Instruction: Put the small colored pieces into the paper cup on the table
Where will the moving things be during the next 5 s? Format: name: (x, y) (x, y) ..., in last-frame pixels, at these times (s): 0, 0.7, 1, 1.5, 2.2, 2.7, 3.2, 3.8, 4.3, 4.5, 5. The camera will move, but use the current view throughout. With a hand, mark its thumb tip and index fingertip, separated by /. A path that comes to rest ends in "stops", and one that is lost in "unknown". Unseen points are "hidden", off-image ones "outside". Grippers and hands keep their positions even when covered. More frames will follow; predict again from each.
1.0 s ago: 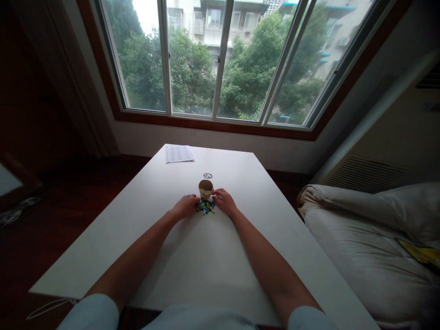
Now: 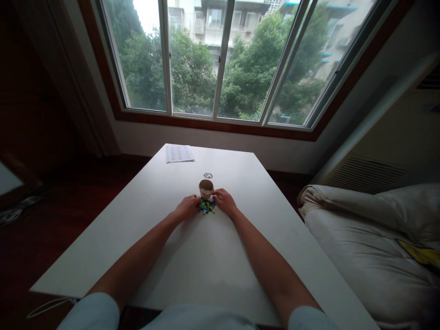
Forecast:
left hand: (198, 205)/(199, 207) (198, 205)/(199, 207) (197, 205)/(198, 206) (196, 206)/(197, 206) (195, 206)/(197, 206) (190, 204)/(196, 204) (193, 206)/(197, 207) (194, 204)/(197, 205) (197, 196)/(200, 196) (202, 193)/(204, 193) (206, 186)/(204, 187)

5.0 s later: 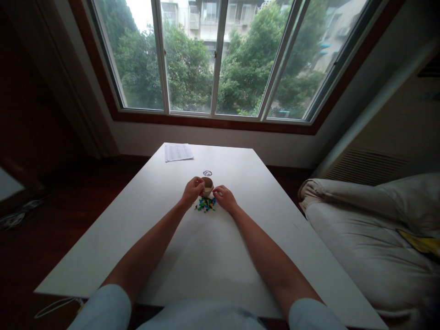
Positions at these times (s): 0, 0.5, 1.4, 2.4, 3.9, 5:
left hand: (205, 184)/(204, 185) (204, 185)/(205, 180) (192, 201)/(195, 200) (192, 201)/(194, 203) (203, 184)/(204, 185) (197, 188)/(201, 184)
right hand: (216, 193)/(213, 193) (215, 193)/(213, 193) (216, 203)/(213, 198) stops

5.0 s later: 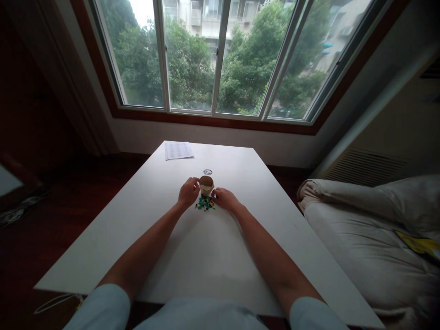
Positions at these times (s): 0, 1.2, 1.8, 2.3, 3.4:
left hand: (197, 186)/(201, 182) (205, 198)/(208, 199) stops

